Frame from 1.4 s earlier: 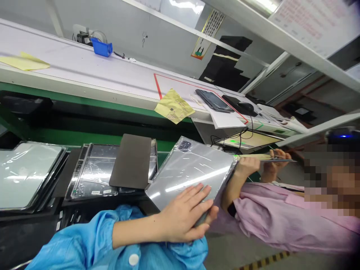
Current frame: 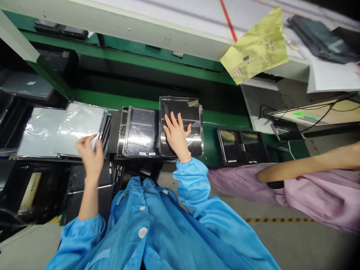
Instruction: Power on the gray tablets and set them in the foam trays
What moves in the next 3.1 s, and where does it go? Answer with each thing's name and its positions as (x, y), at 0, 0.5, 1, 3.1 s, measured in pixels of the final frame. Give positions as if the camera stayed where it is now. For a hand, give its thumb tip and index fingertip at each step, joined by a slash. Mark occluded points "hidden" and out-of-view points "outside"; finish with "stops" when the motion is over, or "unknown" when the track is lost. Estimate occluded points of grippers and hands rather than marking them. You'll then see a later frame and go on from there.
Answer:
left hand: (102, 143)/(99, 136) (72, 175)/(75, 171) (145, 138)/(144, 131) unknown
right hand: (166, 126)/(164, 116) (166, 126)/(164, 117) (190, 124)/(194, 114) (163, 126)/(178, 113)

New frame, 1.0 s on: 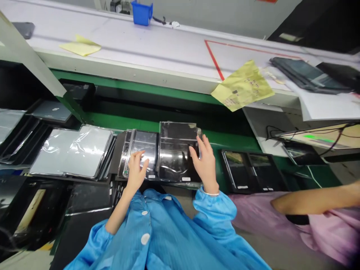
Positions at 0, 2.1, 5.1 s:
dark gray triple-camera tablet in film: (143, 154) hidden (160, 153)
right hand: (190, 148)/(193, 138) (164, 149)/(179, 136) (194, 145)/(191, 142)

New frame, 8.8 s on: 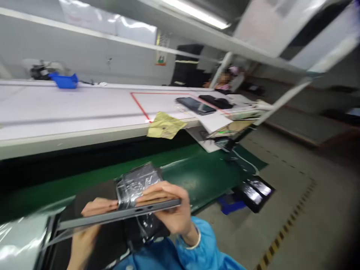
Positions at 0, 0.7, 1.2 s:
dark gray triple-camera tablet in film: (121, 214) (123, 229) (130, 230)
left hand: (105, 213)/(110, 209) (92, 225)/(101, 215) (93, 223)/(105, 217)
right hand: (148, 216)/(152, 189) (143, 227)/(150, 220) (146, 236)/(150, 224)

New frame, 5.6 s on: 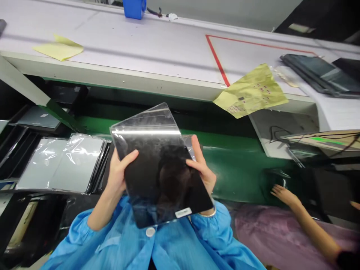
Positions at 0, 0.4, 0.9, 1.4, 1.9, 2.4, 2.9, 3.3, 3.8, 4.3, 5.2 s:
dark gray triple-camera tablet in film: (160, 169) (144, 158) (144, 156) (143, 165) (144, 168) (129, 158) (126, 165) (168, 153) (236, 178) (223, 173) (223, 173)
blue-gray dual-camera tablet in film: hidden hidden hidden hidden hidden hidden hidden hidden (145, 164) (142, 166) (133, 162)
gray tablet with white logo in film: hidden (191, 149) (191, 149) (191, 149) (191, 149) (191, 149) (191, 149) (191, 149) (191, 149) (202, 162) (174, 164)
left hand: (135, 153)/(131, 147) (122, 155)/(116, 142) (124, 150)/(117, 150) (128, 147)/(125, 137) (130, 149)/(130, 139) (128, 145)/(120, 142) (122, 150)/(109, 140) (164, 149)/(152, 128) (165, 160)/(153, 147) (172, 170)/(160, 156) (124, 164)/(116, 158)
right hand: (191, 170)/(179, 164) (189, 183)/(187, 154) (186, 179)/(186, 153) (188, 174)/(185, 143) (189, 179)/(189, 145) (189, 155)/(194, 140) (193, 167)/(195, 158) (202, 188)/(213, 156) (248, 179)/(247, 179) (201, 169)/(197, 162) (159, 171)/(173, 157)

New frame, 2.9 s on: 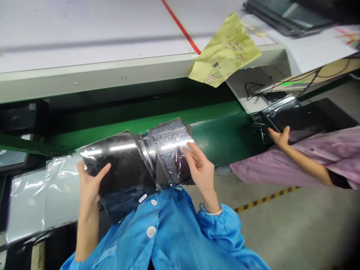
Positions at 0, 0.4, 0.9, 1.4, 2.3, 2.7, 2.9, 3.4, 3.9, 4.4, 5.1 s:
dark gray triple-camera tablet in film: (120, 176) (167, 151) (229, 144) (218, 146) stops
blue-gray dual-camera tablet in film: hidden hidden (139, 168) (137, 170) (126, 170) (124, 172) (131, 172) (131, 172) (132, 176) (114, 186) (126, 184)
gray tablet with white logo in film: (173, 150) (173, 150) (173, 150) (176, 154) (169, 156) (176, 156) (175, 156) (176, 158) (191, 157) (193, 151) (174, 153)
left hand: (107, 163)/(90, 157) (149, 152)/(130, 132) (157, 157)/(141, 148) (168, 162)/(152, 152) (118, 175)/(107, 172) (124, 169)/(104, 160) (144, 160)/(123, 148) (150, 169)/(139, 151) (134, 179)/(131, 153) (81, 192)/(73, 180) (102, 183)/(94, 174)
right hand: (186, 155)/(186, 144) (201, 178)/(202, 138) (237, 143)/(236, 142) (195, 150)/(189, 144) (156, 167)/(165, 149) (164, 170)/(174, 148) (164, 172)/(168, 149) (182, 160)/(192, 150) (202, 156)/(209, 153) (198, 164)/(184, 149) (185, 158)/(189, 143)

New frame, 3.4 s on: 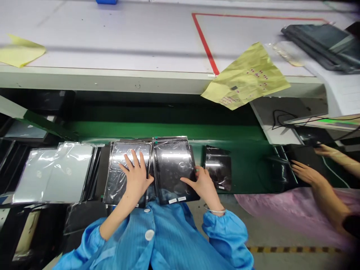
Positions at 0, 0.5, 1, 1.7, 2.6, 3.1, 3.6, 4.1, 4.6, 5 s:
blue-gray dual-camera tablet in film: (129, 173) (124, 176) (105, 181) (118, 181) (139, 179) (140, 175) (141, 175) (123, 168) (145, 181) (178, 189)
gray tablet with white logo in film: (175, 170) (189, 173) (192, 169) (175, 164) (189, 170) (180, 178) (180, 180) (193, 176) (181, 174) (181, 174)
left hand: (146, 173)/(140, 153) (126, 179)/(130, 154) (76, 178)/(73, 164) (98, 174)/(94, 164) (133, 167)/(134, 166) (157, 175)/(134, 152) (157, 177)/(132, 150) (104, 162)/(82, 146) (121, 173)/(114, 161) (150, 186)/(155, 178)
right hand: (180, 173)/(193, 166) (199, 177)/(208, 175) (193, 183)/(181, 165) (184, 172)/(192, 159) (196, 183)/(200, 178) (188, 188)/(191, 179) (188, 191)/(191, 182) (202, 183)/(202, 176) (194, 174)/(198, 163) (188, 182)/(192, 173)

